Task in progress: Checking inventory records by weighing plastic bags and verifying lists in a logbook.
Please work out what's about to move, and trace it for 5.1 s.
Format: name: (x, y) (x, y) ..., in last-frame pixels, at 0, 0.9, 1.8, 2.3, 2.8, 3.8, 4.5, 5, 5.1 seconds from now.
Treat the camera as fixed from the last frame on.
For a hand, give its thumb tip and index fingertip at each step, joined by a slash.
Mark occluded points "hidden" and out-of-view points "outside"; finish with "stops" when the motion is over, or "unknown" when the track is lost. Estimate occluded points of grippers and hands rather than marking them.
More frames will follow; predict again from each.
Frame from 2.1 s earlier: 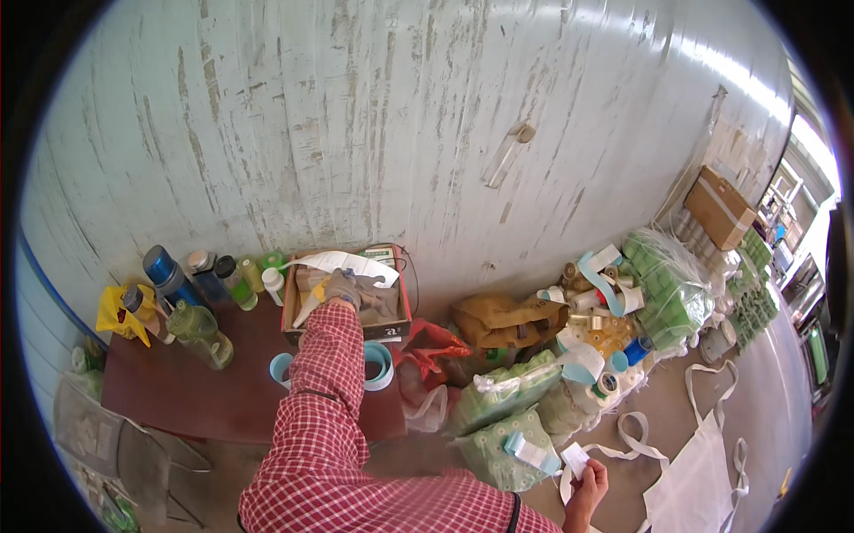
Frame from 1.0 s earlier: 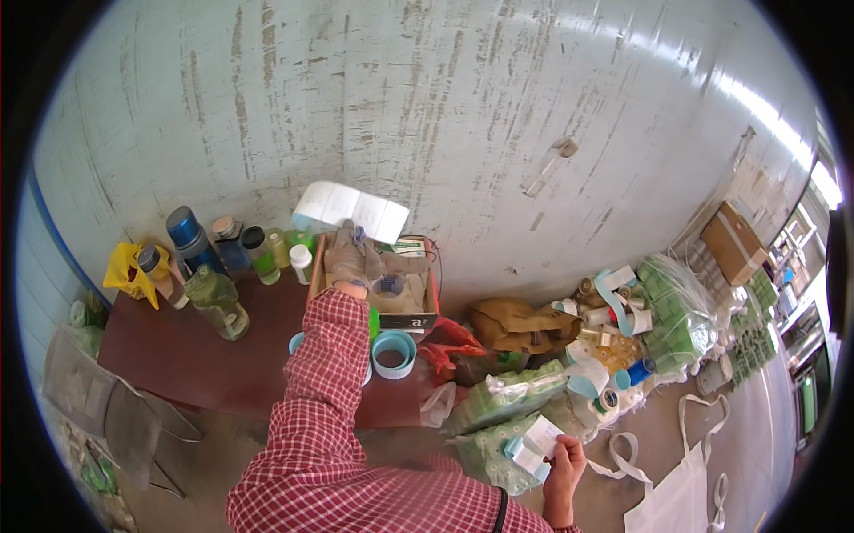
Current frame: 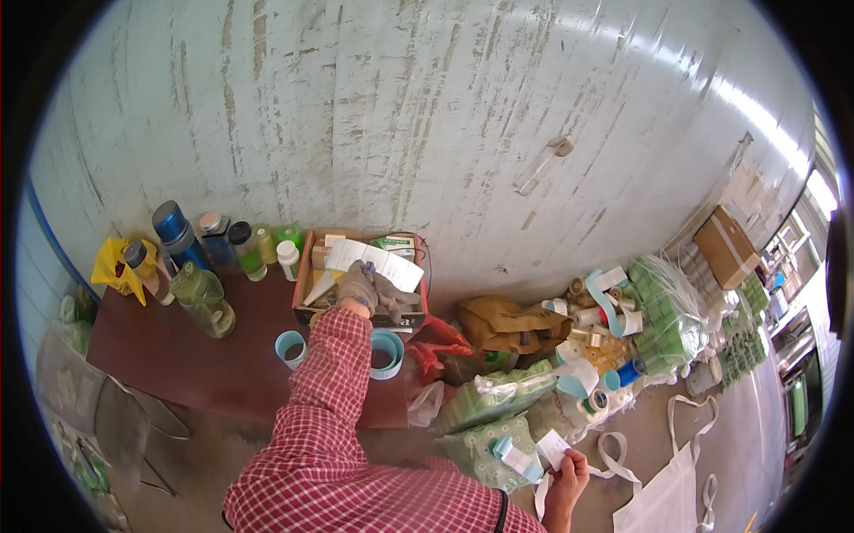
small white paper label: (554, 449) (513, 416) (313, 291) (325, 294) (325, 294) hidden hidden hidden hidden
grey work glove: (392, 298) (399, 446) (283, 345) (295, 345) (295, 344) hidden outside outside hidden
left hand: (374, 281)/(368, 272) (448, 417)/(463, 412) (306, 291)/(310, 292) (315, 302)/(313, 303) (316, 303)/(315, 306) unknown
right hand: (568, 457)/(566, 453) (530, 428)/(528, 423) (515, 452)/(514, 445) (511, 456)/(510, 449) (498, 454)/(497, 447) outside outside outside unknown

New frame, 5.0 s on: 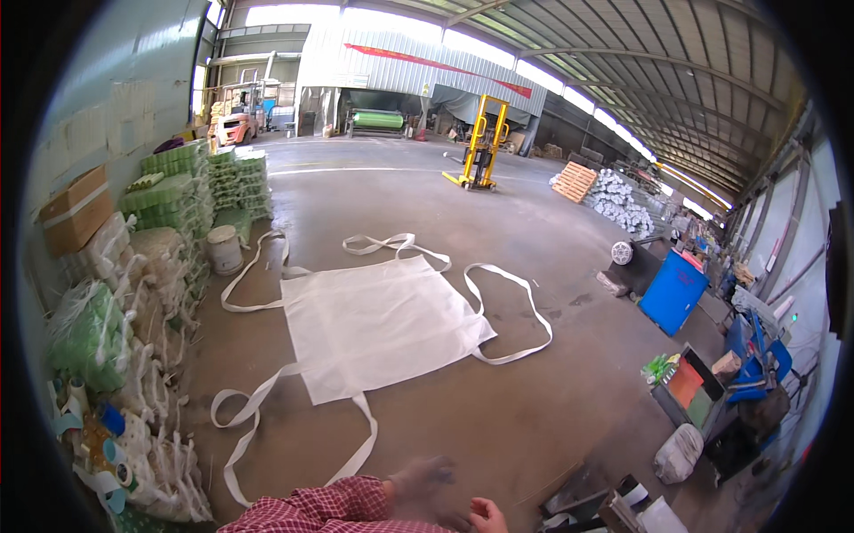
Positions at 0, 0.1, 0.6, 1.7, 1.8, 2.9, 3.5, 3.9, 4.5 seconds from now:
grey work glove: (435, 502) (464, 479) hidden hidden hidden hidden hidden hidden hidden
left hand: (446, 479)/(453, 462) (475, 453)/(481, 445) (494, 369)/(502, 369) (547, 330)/(543, 332) (541, 332)/(537, 334) (609, 291)/(603, 295) (654, 276)/(650, 279) (671, 265)/(672, 266) (676, 253)/(678, 252)
right hand: (468, 512)/(470, 498) (492, 493)/(493, 479) (544, 413)/(537, 410) (628, 371)/(626, 374) (629, 370)/(627, 373) (663, 327)/(662, 331) (688, 276)/(688, 277) (696, 267)/(696, 265) (689, 260)/(688, 259)

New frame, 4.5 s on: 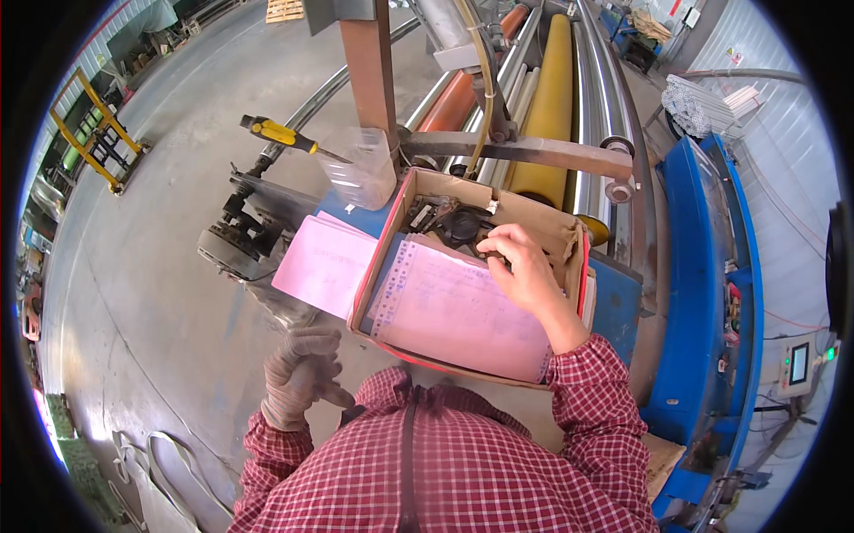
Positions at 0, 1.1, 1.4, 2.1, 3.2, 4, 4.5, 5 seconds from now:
left hand: (318, 366)/(329, 348) (389, 331)/(368, 278) (381, 354)/(391, 337) (379, 355)/(389, 339) (380, 370)/(388, 342) (381, 366)/(388, 341) (387, 355)/(383, 310) (379, 361)/(389, 341)
right hand: (489, 263)/(485, 251) (486, 298)/(492, 296) (538, 348)/(532, 319) (471, 301)/(476, 266) (496, 300)/(503, 268) (494, 294)/(503, 278) (501, 323)/(508, 320) (537, 301)/(538, 284)

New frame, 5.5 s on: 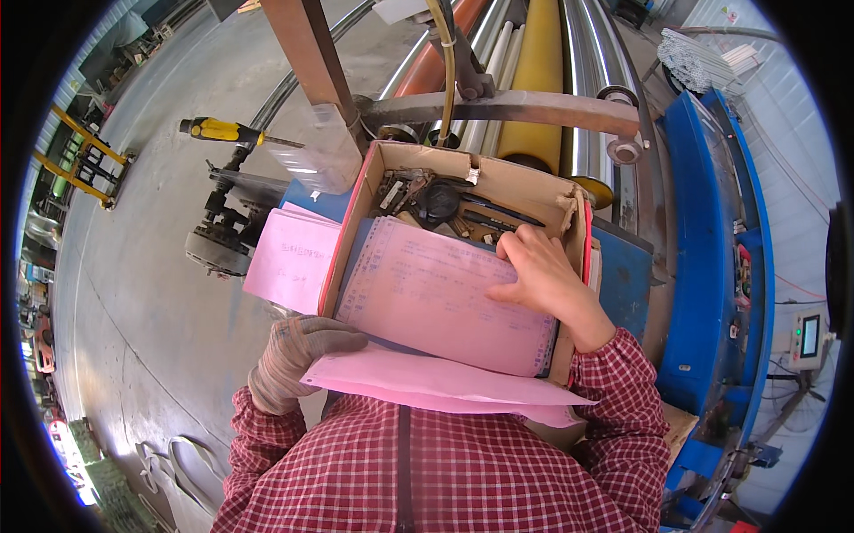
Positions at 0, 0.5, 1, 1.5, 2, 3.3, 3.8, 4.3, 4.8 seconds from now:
left hand: (357, 366)/(359, 343) (355, 365)/(360, 341) (357, 355)/(344, 307) (352, 362)/(362, 342) stops
right hand: (497, 292)/(510, 259) (495, 280)/(501, 255) (503, 343)/(498, 337) (509, 279)/(515, 254) (493, 289)/(503, 256) (472, 273)/(468, 236) (425, 271)/(424, 230) (418, 270)/(416, 228) (415, 270)/(419, 230)

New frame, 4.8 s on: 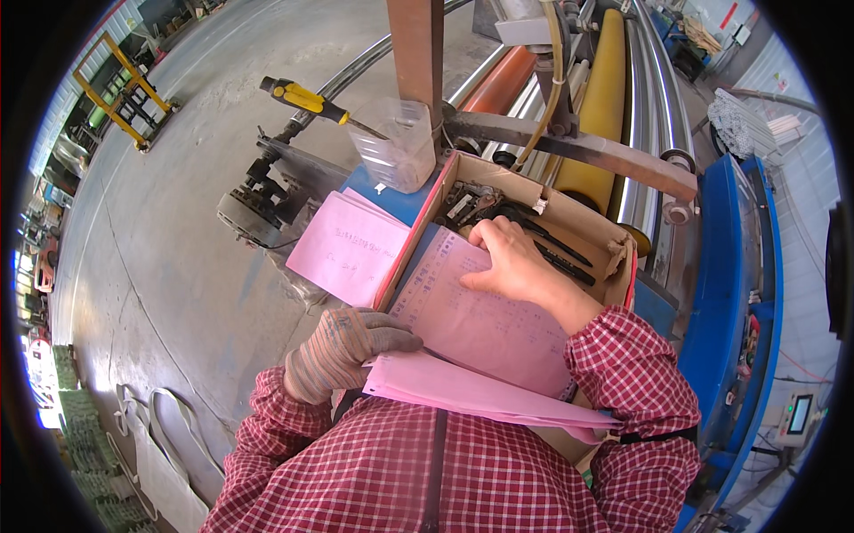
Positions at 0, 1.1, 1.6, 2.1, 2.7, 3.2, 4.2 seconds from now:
right hand: (467, 282)/(477, 245) (572, 312)/(578, 286) (537, 333)/(555, 299) (550, 336)/(554, 319) (563, 374)/(557, 348) (538, 324)/(558, 294) (541, 318)/(553, 286)

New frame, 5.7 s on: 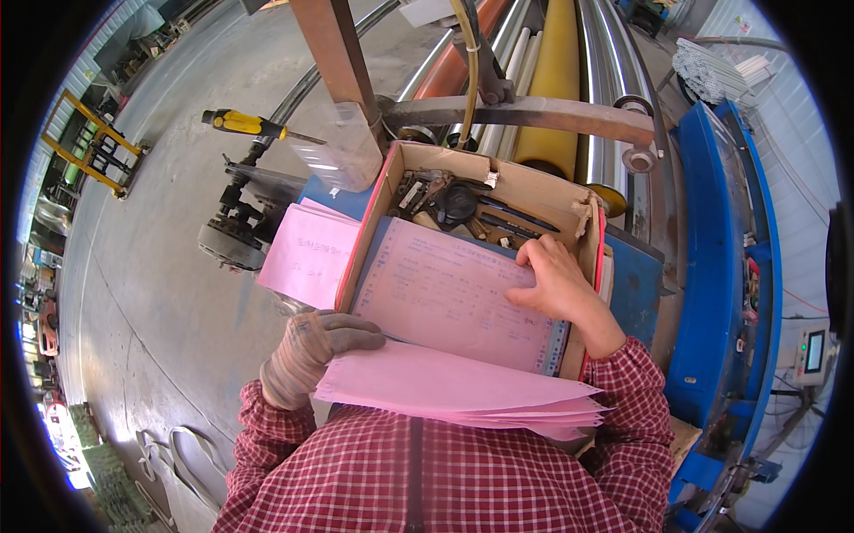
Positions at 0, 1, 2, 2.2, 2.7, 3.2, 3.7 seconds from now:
right hand: (513, 295)/(527, 265) (519, 277)/(514, 248) (519, 274)/(514, 255) (520, 274)/(514, 257) (519, 268)/(517, 257) (517, 273)/(514, 257) (513, 265)/(511, 257)

